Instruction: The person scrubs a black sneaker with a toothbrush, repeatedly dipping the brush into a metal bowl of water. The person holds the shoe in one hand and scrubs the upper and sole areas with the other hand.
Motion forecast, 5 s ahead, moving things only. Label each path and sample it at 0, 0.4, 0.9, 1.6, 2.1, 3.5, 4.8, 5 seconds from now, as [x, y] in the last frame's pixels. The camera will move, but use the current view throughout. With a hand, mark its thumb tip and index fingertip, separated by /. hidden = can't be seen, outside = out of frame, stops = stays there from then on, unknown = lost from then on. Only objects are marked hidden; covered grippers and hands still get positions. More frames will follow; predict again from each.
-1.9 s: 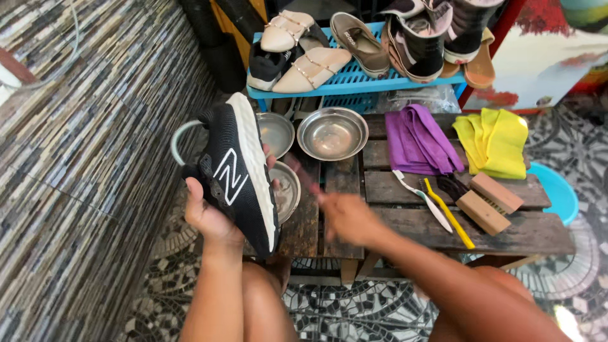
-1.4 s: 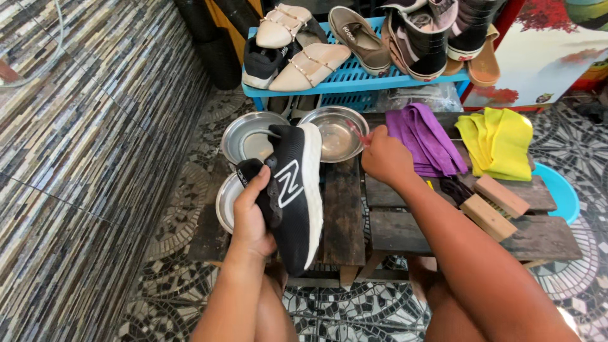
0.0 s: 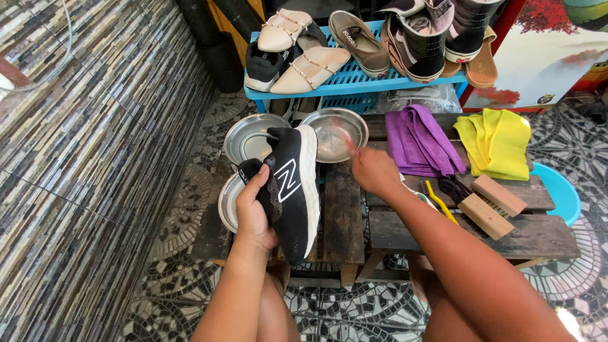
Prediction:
black sneaker with white N logo: [292, 188] [289, 190] [292, 189] [294, 197] [299, 198] [314, 219] [324, 224] [324, 225]
pink toothbrush: [347, 139] [348, 123] [348, 148] [352, 129] [354, 145] [368, 159] [370, 153] [357, 168]
left hand: [266, 165]/[281, 165] [261, 167]/[279, 166] [265, 169]/[281, 167] [265, 174]/[285, 172] [269, 177]/[289, 173] [287, 194]/[306, 193] [308, 205]/[320, 202] [309, 207]/[320, 201]
right hand: [348, 153]/[357, 164] [353, 144]/[361, 158] [348, 165]/[356, 179] [360, 149]/[366, 167] [361, 157]/[363, 170] [400, 154]/[386, 147] [385, 151]/[395, 144] [380, 165]/[385, 158]

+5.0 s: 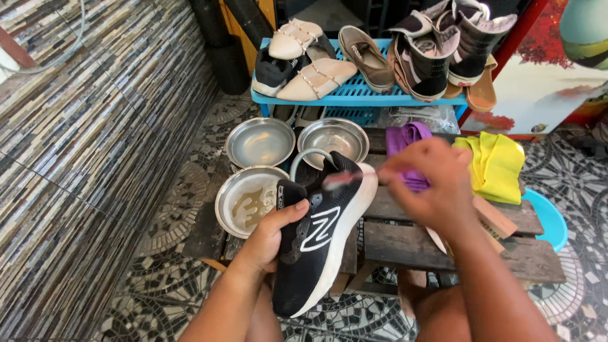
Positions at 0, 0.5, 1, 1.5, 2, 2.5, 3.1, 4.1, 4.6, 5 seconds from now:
pink toothbrush: [359, 177] [367, 170] [344, 192] [368, 172] [361, 189] [386, 178] [370, 197] [359, 206] [382, 184] [384, 191]
left hand: [308, 212]/[318, 207] [308, 209]/[321, 208] [300, 198]/[319, 204] [299, 198]/[318, 200] [297, 198]/[319, 202] [295, 199]/[317, 201] [299, 200]/[321, 201] [303, 198]/[324, 199] [304, 197]/[327, 203] [308, 203]/[329, 206]
right hand: [381, 176]/[387, 170] [382, 168]/[390, 162] [358, 187]/[367, 181] [381, 169]/[389, 162] [376, 181]/[383, 177] [401, 168]/[405, 164] [385, 188]/[393, 180] [371, 192]/[380, 191] [398, 172]/[406, 172] [400, 179]/[407, 175]

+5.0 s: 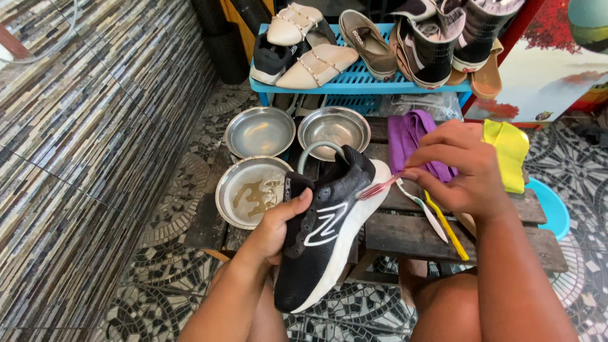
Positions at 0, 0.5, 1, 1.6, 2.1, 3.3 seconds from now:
pink toothbrush: [386, 184] [364, 203] [375, 173] [379, 184] [400, 158] [384, 148]
left hand: [310, 198]/[331, 200] [309, 191]/[330, 198] [305, 186]/[328, 193] [301, 194]/[324, 199] [303, 194]/[327, 199] [311, 192]/[334, 197]
right hand: [402, 173]/[410, 168] [375, 192]/[384, 187] [384, 167]/[391, 165] [393, 175]/[399, 169] [416, 151]/[422, 149] [399, 144]/[405, 144]

